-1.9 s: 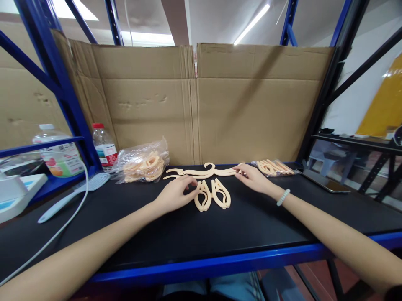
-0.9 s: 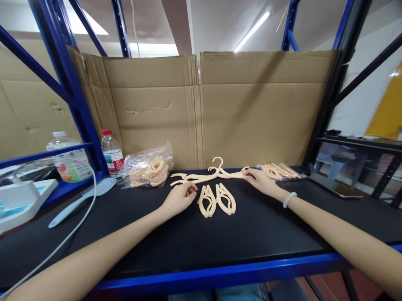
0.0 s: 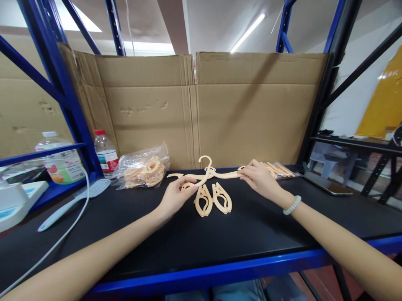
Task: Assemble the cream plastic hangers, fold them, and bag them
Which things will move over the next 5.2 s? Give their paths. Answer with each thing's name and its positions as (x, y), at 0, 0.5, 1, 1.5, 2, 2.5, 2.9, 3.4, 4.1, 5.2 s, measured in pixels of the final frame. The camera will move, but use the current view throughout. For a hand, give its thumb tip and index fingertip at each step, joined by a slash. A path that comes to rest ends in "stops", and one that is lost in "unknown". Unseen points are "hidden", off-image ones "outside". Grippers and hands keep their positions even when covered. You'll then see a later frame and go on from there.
cream plastic folding hanger: (209, 174) (207, 174) (213, 184) (216, 204) (217, 206) (217, 206) (217, 204) (234, 188) (232, 196) (232, 196)
left hand: (199, 186)/(197, 183) (197, 185)/(193, 182) (194, 180)/(189, 177) (210, 194)/(205, 192) (214, 199)/(208, 196) (214, 201)/(210, 197) (213, 196)/(209, 194) (213, 206)/(216, 197) (211, 229)/(221, 213) (185, 192)/(194, 192)
right hand: (241, 176)/(237, 176) (239, 178)/(231, 175) (239, 176)/(235, 170) (226, 200)/(226, 196) (222, 204)/(220, 207) (221, 204)/(216, 208) (227, 197)/(224, 208) (231, 182)/(233, 189) (231, 203)/(233, 200) (239, 181)/(236, 180)

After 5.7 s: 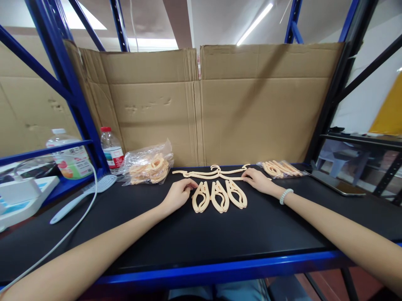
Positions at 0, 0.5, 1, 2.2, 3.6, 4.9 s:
cream plastic folding hanger: (218, 176) (219, 172) (216, 168) (213, 171) (224, 208) (224, 216)
left hand: (186, 191)/(198, 189) (189, 190)/(198, 187) (197, 180)/(192, 172) (201, 183)/(200, 182) (217, 197)/(215, 189) (222, 199)/(220, 193)
right hand: (243, 177)/(243, 180) (245, 175)/(244, 177) (249, 170)/(247, 171) (244, 176)/(240, 171) (229, 200)/(226, 202) (227, 199)/(229, 203)

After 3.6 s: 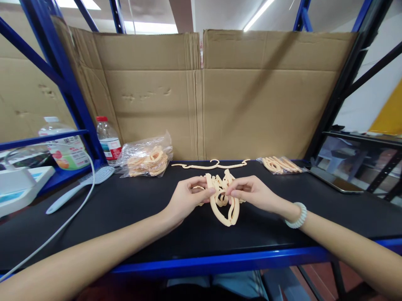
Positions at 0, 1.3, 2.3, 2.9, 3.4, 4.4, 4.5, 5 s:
cream plastic folding hanger: (199, 191) (199, 191) (199, 191) (197, 187) (192, 184) (191, 185) (192, 185) (195, 184)
cream plastic folding hanger: (219, 191) (219, 191) (219, 191) (215, 190) (210, 186) stops
cream plastic folding hanger: (224, 202) (224, 209) (246, 182) (250, 189) (241, 181) (243, 185) stops
left hand: (217, 191)/(215, 183) (222, 193)/(220, 187) (213, 186)/(213, 179) (220, 219)/(224, 196) (216, 209)/(219, 189) (178, 184)/(189, 176) (181, 185)/(190, 179) (182, 184)/(189, 177)
right hand: (229, 194)/(226, 196) (228, 193)/(229, 198) (243, 175)/(243, 174) (241, 192)/(237, 177) (230, 194)/(226, 177) (247, 165)/(246, 169) (246, 167)/(245, 171) (245, 172)/(243, 171)

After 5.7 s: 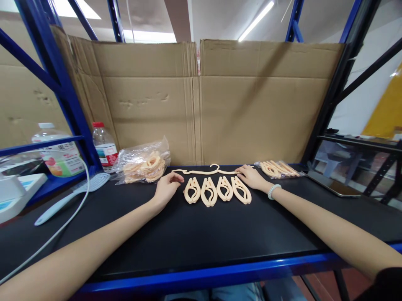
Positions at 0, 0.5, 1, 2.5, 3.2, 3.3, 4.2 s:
cream plastic folding hanger: (216, 171) (220, 164) (221, 153) (215, 171) (219, 204) (220, 210) (215, 206)
left hand: (178, 186)/(183, 181) (178, 184)/(182, 178) (184, 178)/(181, 172) (196, 190)/(194, 195) (199, 190)/(194, 187) (207, 196)/(204, 191) (209, 198)/(208, 192)
right hand: (238, 173)/(235, 173) (240, 171)/(240, 173) (243, 167)/(238, 165) (249, 177)/(242, 169) (243, 180)/(243, 172) (237, 187)/(241, 183) (226, 214)/(212, 205)

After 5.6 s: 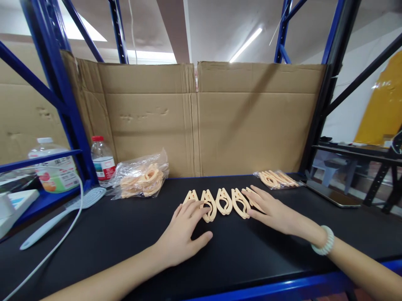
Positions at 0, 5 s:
cream plastic folding hanger: (190, 201) (188, 187)
cream plastic folding hanger: (208, 206) (202, 188)
cream plastic folding hanger: (241, 204) (227, 188)
cream plastic folding hanger: (253, 200) (238, 185)
left hand: (207, 233)/(212, 212) (154, 168)/(157, 168)

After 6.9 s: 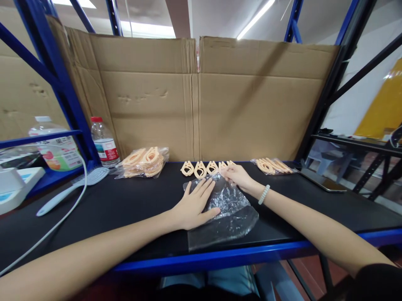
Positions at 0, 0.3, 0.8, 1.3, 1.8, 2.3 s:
cream plastic folding hanger: (232, 165) (234, 168) (235, 168) (243, 175) (247, 171) (233, 198)
clear plastic bag: (220, 213) (213, 196) (212, 199) stops
left hand: (219, 209)/(216, 183) (211, 193)/(214, 178) (210, 208)/(216, 192) (207, 208)/(218, 198) (205, 205)/(212, 211) (210, 210)/(214, 207)
right hand: (220, 172)/(224, 175) (229, 164)/(226, 164) (247, 172)/(230, 167) (254, 181)/(238, 174) (251, 171)/(248, 172) (243, 195)/(243, 193)

